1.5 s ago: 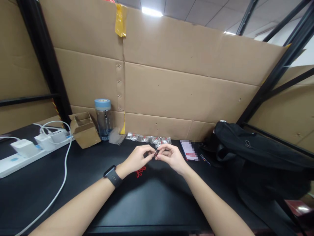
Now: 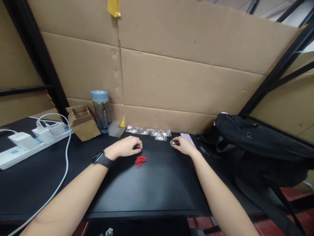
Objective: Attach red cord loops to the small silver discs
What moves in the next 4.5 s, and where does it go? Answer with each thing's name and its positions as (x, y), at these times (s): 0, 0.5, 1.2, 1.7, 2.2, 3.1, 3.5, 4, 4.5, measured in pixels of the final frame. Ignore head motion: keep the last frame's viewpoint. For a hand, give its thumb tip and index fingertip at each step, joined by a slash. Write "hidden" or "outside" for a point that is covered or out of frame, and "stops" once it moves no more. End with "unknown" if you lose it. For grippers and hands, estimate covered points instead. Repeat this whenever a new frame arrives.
small clear plastic bag: (160, 137) (159, 137) (159, 147) (162, 150) (163, 147) (166, 142) (157, 147) (157, 142) (156, 145)
red cord loop: (140, 149) (143, 155) (144, 157) hidden hidden hidden hidden hidden hidden
left hand: (140, 151)/(140, 151) (143, 152)/(143, 153) (145, 153)/(145, 155) (155, 159)/(161, 147) (153, 161)/(158, 156) (153, 148)/(156, 143) (155, 145)/(154, 135) (152, 140)/(152, 140) (152, 143)/(156, 133)
right hand: (174, 146)/(172, 143) (162, 145)/(159, 138) (161, 149)/(158, 144) (164, 144)/(161, 142) (166, 139)/(167, 138) (172, 132)/(173, 131) (164, 140)/(164, 133) (162, 142)/(164, 136) (160, 144)/(158, 138)

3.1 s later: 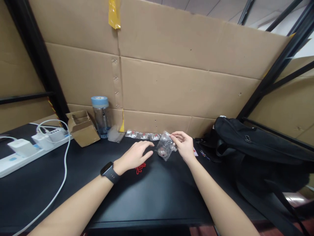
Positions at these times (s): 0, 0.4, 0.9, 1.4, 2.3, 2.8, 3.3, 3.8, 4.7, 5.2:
small clear plastic bag: (165, 146) (156, 151) (157, 147) (155, 150) (155, 153) (121, 134) (118, 135) (116, 131) (116, 135) (116, 135)
left hand: (153, 153)/(155, 147) (155, 149)/(153, 139) (151, 145)/(152, 145) (152, 148)/(155, 138) (150, 152)/(155, 141) (119, 131)/(118, 125) (113, 133)/(113, 124) (124, 138)/(125, 135) (142, 143)/(145, 142) (148, 151)/(150, 153)
right hand: (171, 136)/(172, 135) (163, 144)/(163, 137) (161, 146)/(163, 140) (160, 148)/(158, 142) (158, 154)/(158, 141) (159, 152)/(160, 139) (158, 153)/(159, 140) (164, 149)/(162, 143) (162, 156)/(160, 152) (160, 147)/(160, 149)

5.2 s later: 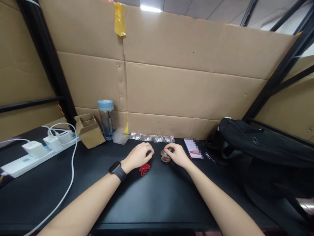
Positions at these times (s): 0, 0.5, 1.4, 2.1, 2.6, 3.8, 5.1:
small silver disc: (164, 153) (163, 149) (159, 150) (164, 149) (177, 147) hidden hidden
small silver disc: (166, 159) (166, 159) (166, 159) (166, 159) (166, 159) (165, 160) (171, 151)
red cord loop: (166, 149) (163, 147) (161, 152) (158, 150) (144, 164) hidden hidden
red cord loop: hidden (166, 160) (166, 160) (166, 160) (166, 160) (166, 160) (149, 159)
left hand: (153, 153)/(154, 155) (160, 152)/(161, 149) (158, 150)/(158, 151) (155, 148)/(155, 149) (143, 162)/(145, 164) (146, 157)/(147, 158) (148, 157)/(147, 158)
right hand: (165, 149)/(164, 151) (164, 147)/(163, 148) (160, 155)/(159, 144) (162, 155)/(164, 145) (175, 147)/(177, 144) (171, 163)/(167, 160) (171, 150)/(170, 147)

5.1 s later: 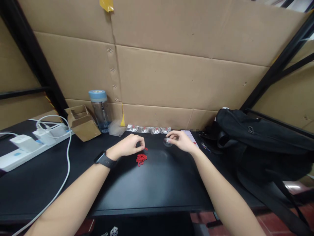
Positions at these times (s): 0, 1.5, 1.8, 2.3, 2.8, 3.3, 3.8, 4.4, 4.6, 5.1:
small clear plastic bag: (156, 130) (154, 130) (153, 134) (158, 145) (163, 146) (166, 141) (162, 138) (151, 148) (152, 148) (152, 141)
left hand: (144, 148)/(144, 149) (143, 151)/(143, 151) (143, 148)/(146, 145) (152, 151)/(154, 150) (151, 155)/(156, 152) (150, 156)/(156, 152) (153, 145)/(154, 138) (152, 144)/(152, 134) (151, 144)/(153, 136) (151, 139)/(150, 135)
right hand: (167, 140)/(167, 138) (159, 134)/(154, 131) (157, 136)/(155, 135) (161, 142)/(160, 142) (168, 139)/(167, 138) (170, 133)/(169, 131) (173, 128)/(173, 128) (157, 147)/(159, 134) (157, 146)/(160, 133) (159, 143)/(162, 133)

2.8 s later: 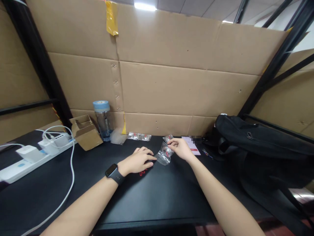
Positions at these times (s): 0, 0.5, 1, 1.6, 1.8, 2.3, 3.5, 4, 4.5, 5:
small clear plastic bag: (164, 154) (167, 149) (163, 146) (153, 157) (153, 156) (153, 150) (138, 140) (121, 138) (118, 135) (120, 136)
left hand: (153, 164)/(158, 160) (152, 165)/(157, 161) (154, 154)/(156, 146) (153, 153)/(153, 142) (153, 153)/(154, 144) (153, 148)/(151, 143) (134, 138)/(136, 138) (120, 135)/(123, 128) (128, 141)/(130, 140) (129, 141)/(128, 137)
right hand: (169, 146)/(168, 146) (171, 140)/(169, 139) (173, 136)/(173, 135) (158, 155)/(160, 142) (158, 154)/(161, 141) (160, 151)/(162, 141) (161, 151)/(161, 143) (162, 150)/(161, 143) (169, 143)/(168, 139) (165, 159)/(161, 149)

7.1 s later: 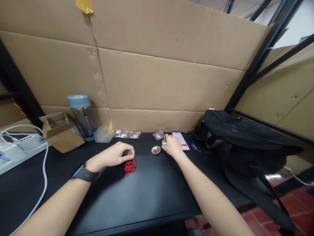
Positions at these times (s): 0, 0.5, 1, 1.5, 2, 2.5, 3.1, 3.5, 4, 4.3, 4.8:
small silver disc: (156, 150) (156, 150) (152, 149) (145, 150) (145, 148) (154, 145) (164, 143) (159, 144) stops
red cord loop: (156, 151) (156, 151) (153, 149) (144, 152) (148, 150) (138, 156) (135, 165) (136, 162) (135, 162) hidden hidden
left hand: (134, 157)/(132, 159) (131, 160)/(130, 162) (136, 152)/(136, 153) (143, 152)/(146, 152) (142, 149)/(143, 151) (136, 156)/(138, 153) (133, 164)/(135, 165) (135, 162)/(137, 162) (136, 158)/(135, 159) (137, 156)/(136, 161) (136, 154)/(135, 158)
right hand: (165, 145)/(165, 140) (158, 148)/(155, 143) (154, 153)/(151, 146) (144, 156)/(145, 143) (141, 155)/(145, 145) (152, 149)/(151, 142) (163, 146)/(164, 142) (158, 146)/(158, 144) (156, 136)/(156, 135) (165, 140)/(158, 137) (163, 140)/(160, 136)

